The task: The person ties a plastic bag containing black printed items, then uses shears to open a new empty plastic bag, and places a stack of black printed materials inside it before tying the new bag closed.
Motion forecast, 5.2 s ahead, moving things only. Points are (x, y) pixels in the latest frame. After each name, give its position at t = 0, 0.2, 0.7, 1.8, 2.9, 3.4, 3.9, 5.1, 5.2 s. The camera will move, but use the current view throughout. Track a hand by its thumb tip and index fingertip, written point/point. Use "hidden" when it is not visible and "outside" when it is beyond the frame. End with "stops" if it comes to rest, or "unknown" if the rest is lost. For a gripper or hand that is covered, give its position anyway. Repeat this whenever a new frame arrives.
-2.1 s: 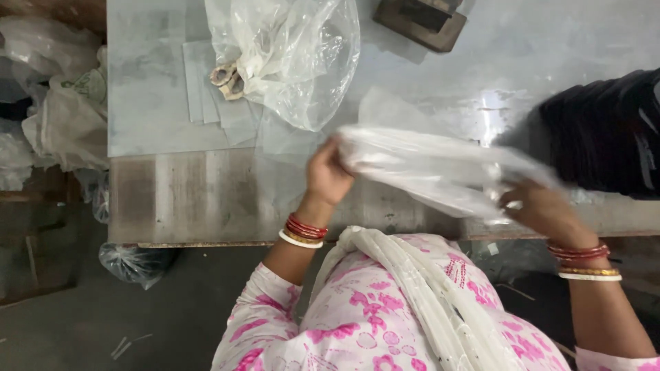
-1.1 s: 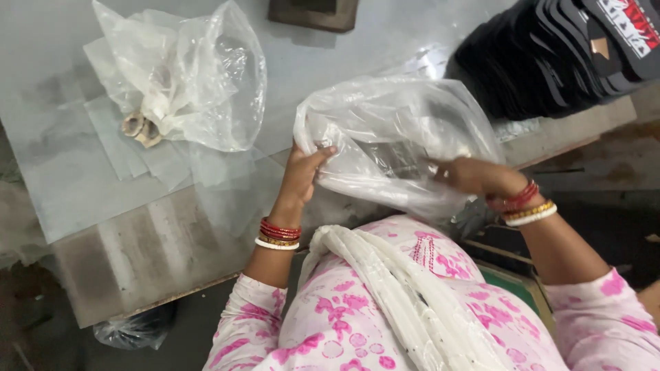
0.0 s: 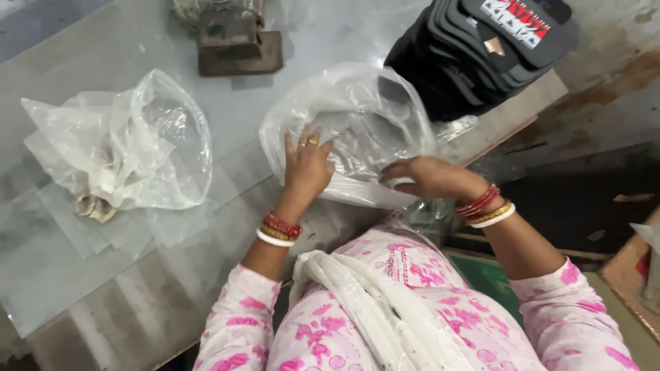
clear plastic packing bag: (348, 136) (333, 107) (323, 115) (326, 131) (306, 130) (316, 138) (308, 146) stops
black printed panel: (516, 23) (504, 22) outside (329, 96) (332, 151) stops
black printed panel with tan tab: hidden hidden hidden (513, 35) (377, 113) (332, 133) (317, 141) (294, 146) (294, 146)
stack of black printed panels: hidden hidden hidden hidden (484, 42) (484, 42) (484, 42) (445, 51) (434, 66)
left hand: (330, 164)/(329, 147) (360, 189)/(356, 171) (348, 188)/(346, 184) (287, 167)/(274, 146) (329, 172)/(325, 156) (296, 172)/(282, 150) (301, 195)/(272, 170) (440, 91)/(422, 85) (436, 94)/(424, 85)
right hand: (405, 183)/(388, 175) (470, 98)/(459, 82) (536, 38)/(535, 15) (352, 133)/(343, 115) (418, 113)/(408, 89) (353, 139)/(346, 130) (333, 147)/(331, 128) (443, 70)/(478, 50) (438, 65)/(467, 37)

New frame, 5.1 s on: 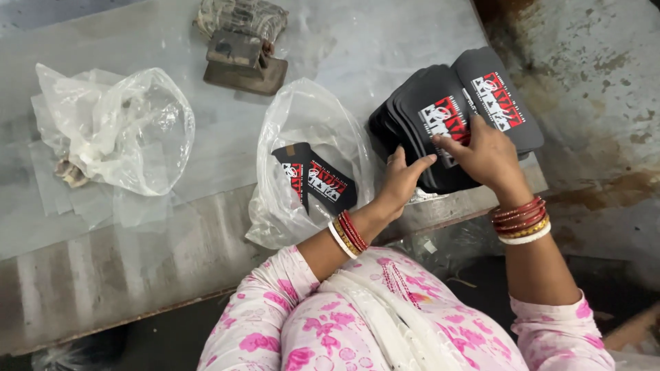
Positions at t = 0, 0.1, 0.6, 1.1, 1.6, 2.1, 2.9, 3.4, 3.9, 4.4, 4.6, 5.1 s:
clear plastic packing bag: (312, 165) (312, 165) (312, 165) (312, 165) (312, 165) (312, 165) (357, 192) (372, 173) (341, 158) stops
stack of black printed panels: (441, 126) (431, 135) (425, 142) (427, 162) (348, 119) (393, 161) (372, 150) (369, 175) (337, 170) stops
stack of black printed panels: (497, 101) (497, 101) (497, 101) (497, 101) (497, 101) (497, 101) (497, 101) (497, 101) (497, 101) (562, 102) (563, 97) hidden
left hand: (432, 157)/(417, 148) (428, 159)/(419, 148) (420, 171)/(404, 138) (391, 194)/(379, 161) (339, 151)/(330, 136) (333, 170)/(346, 149) (288, 152)/(307, 141) (294, 168)/(309, 162) (381, 189)/(380, 169) (464, 186)/(476, 151) (465, 184)/(474, 151) (496, 143)/(483, 86)
right hand: (437, 139)/(471, 131) (434, 135)/(463, 117) (428, 146)/(455, 113) (525, 114)/(489, 68) (361, 229)/(360, 192) (425, 161)/(407, 147) (388, 169)/(382, 151) (376, 164)/(391, 134) (574, 98)/(581, 98) (530, 85)/(518, 109) (520, 111)/(515, 122) (560, 133)/(600, 82)

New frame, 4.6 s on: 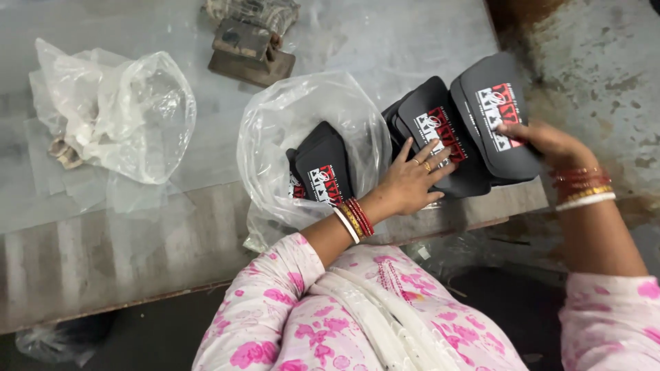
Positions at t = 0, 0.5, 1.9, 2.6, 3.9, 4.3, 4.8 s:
clear plastic packing bag: (315, 155) (315, 155) (316, 175) (320, 178) (228, 195) stops
stack of black printed panels: (499, 116) (542, 132) (311, 174) (281, 217) stops
stack of black printed panels: (438, 136) (438, 136) (438, 136) (438, 136) (435, 142) (426, 161) (383, 214)
left hand: (441, 196)/(452, 164) (461, 158)/(453, 100) (270, 138)/(279, 120) (228, 149)/(239, 153) (436, 166)/(430, 161) (394, 151)/(365, 118) (369, 135)/(404, 144)
right hand: (501, 128)/(497, 138) (528, 152)/(568, 104) (331, 207)/(341, 166) (434, 123)/(429, 126) (445, 144)/(451, 148) (439, 194)/(461, 148) (423, 243)/(408, 186)

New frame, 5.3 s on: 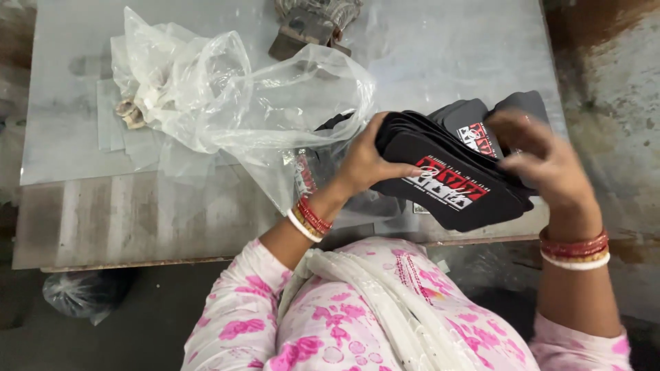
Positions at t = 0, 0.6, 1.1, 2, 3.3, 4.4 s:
clear plastic packing bag: (315, 129) (315, 129) (331, 128) (386, 157) (420, 185) (420, 185)
crumpled whitish plastic bag: (184, 85) (184, 85) (184, 85) (184, 85) (270, 110) (317, 131)
shears with pale handles: (131, 113) (131, 113) (131, 113) (131, 113) (204, 121) (241, 135)
stack of black printed panels: (454, 175) (452, 130) (425, 139) (438, 151) (479, 152) (439, 182)
left hand: (420, 174)/(406, 117) (432, 140)/(394, 101) (336, 125)/(317, 69) (329, 109)/(345, 85) (317, 162)/(315, 150) (295, 202)/(281, 162)
right hand: (508, 164)/(502, 120) (365, 254)/(368, 208) (436, 174)/(449, 118) (434, 154)/(455, 115) (492, 198)/(502, 159) (342, 173)/(331, 150)

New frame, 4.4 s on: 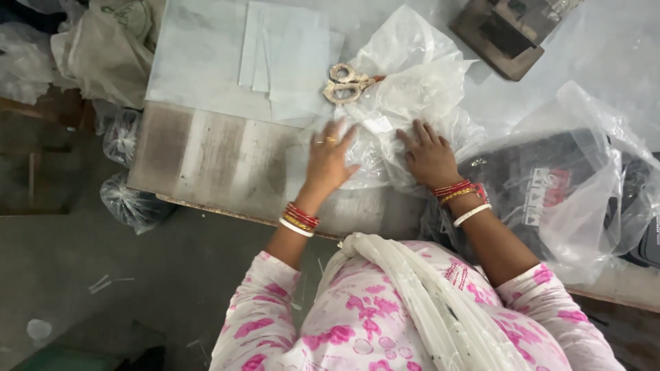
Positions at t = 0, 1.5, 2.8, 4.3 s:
crumpled whitish plastic bag: (404, 103) (370, 88) stops
stack of black printed panels: outside outside (652, 197) (578, 190)
left hand: (353, 171)/(352, 127) (481, 300)/(497, 294) (600, 216)/(622, 157) (509, 174)/(485, 124)
right hand: (407, 154)/(402, 129) outside (585, 235)/(633, 210) (460, 270)/(491, 220)

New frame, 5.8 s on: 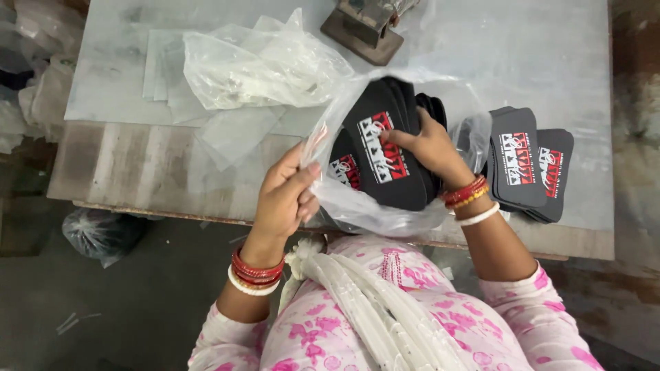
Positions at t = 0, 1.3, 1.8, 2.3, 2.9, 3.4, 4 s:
clear plastic packing bag: (397, 155) (358, 140) stops
stack of black printed panels: (514, 157) (479, 141) (472, 152) (476, 164) (508, 164) (486, 209) (517, 177)
left hand: (314, 162)/(322, 132) (462, 155)/(446, 153) (449, 165)/(432, 143) (451, 156)/(404, 115) (462, 181)/(415, 117) (443, 128)/(482, 135) (417, 192)/(418, 121)
right hand: (384, 140)/(410, 112) (478, 136)/(477, 143) (464, 171)/(463, 156) (510, 226)/(486, 187) (539, 218)/(519, 189) (496, 263)/(519, 200) (569, 202)/(572, 150)

